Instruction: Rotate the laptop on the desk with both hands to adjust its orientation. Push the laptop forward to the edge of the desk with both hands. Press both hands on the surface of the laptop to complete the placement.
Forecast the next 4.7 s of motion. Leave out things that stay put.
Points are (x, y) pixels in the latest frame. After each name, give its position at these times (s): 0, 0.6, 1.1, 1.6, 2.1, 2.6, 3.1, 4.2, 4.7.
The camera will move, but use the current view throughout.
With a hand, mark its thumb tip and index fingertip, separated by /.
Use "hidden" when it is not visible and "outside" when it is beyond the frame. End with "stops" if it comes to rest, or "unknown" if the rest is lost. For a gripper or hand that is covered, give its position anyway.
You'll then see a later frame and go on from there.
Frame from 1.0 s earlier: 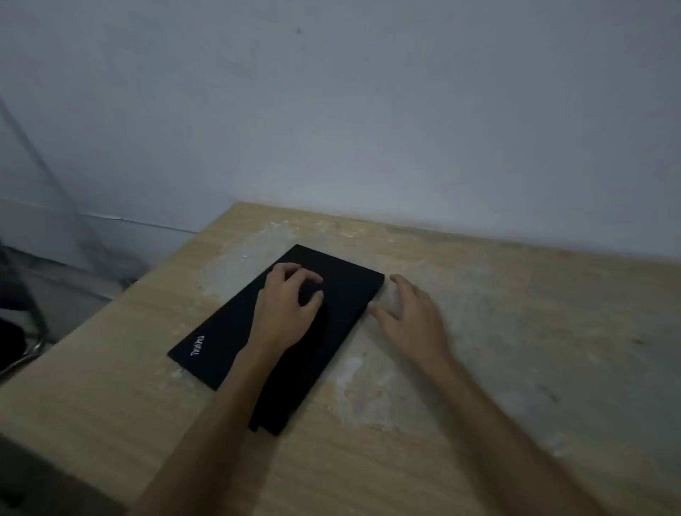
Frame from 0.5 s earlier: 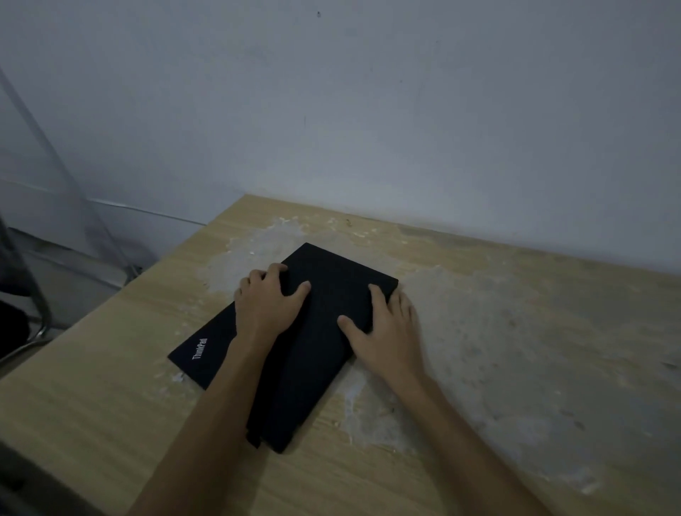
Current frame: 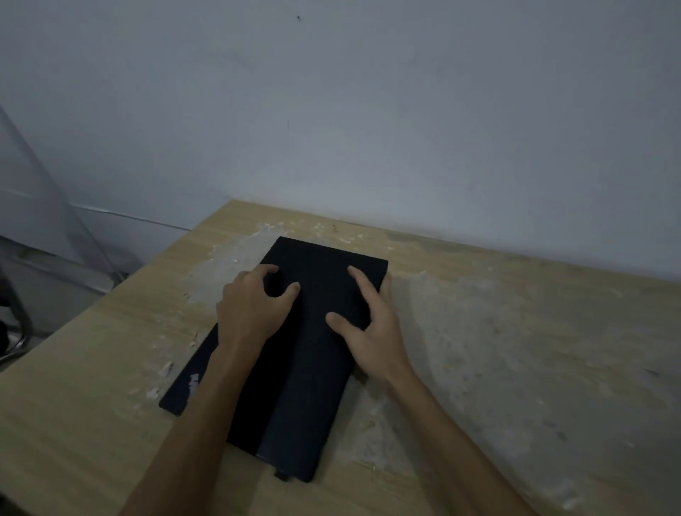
black ThinkPad laptop: (285, 346) (424, 341) (443, 344) (438, 341) (459, 287) (504, 304) (500, 316) (501, 323) (505, 321)
left hand: (298, 282)/(277, 267) (392, 276)/(364, 257) (467, 218)/(432, 241) (453, 196)/(402, 239) (376, 181)/(371, 219) (407, 225)/(419, 253) (423, 248)/(414, 274) (493, 339)/(479, 295) (494, 368)/(490, 305)
right hand: (327, 315)/(346, 266) (490, 274)/(484, 245) (514, 267)/(512, 241) (495, 273)/(488, 250) (572, 242)/(580, 230) (607, 259)/(615, 266) (590, 277)/(600, 285) (516, 339)/(531, 307) (508, 368)/(517, 305)

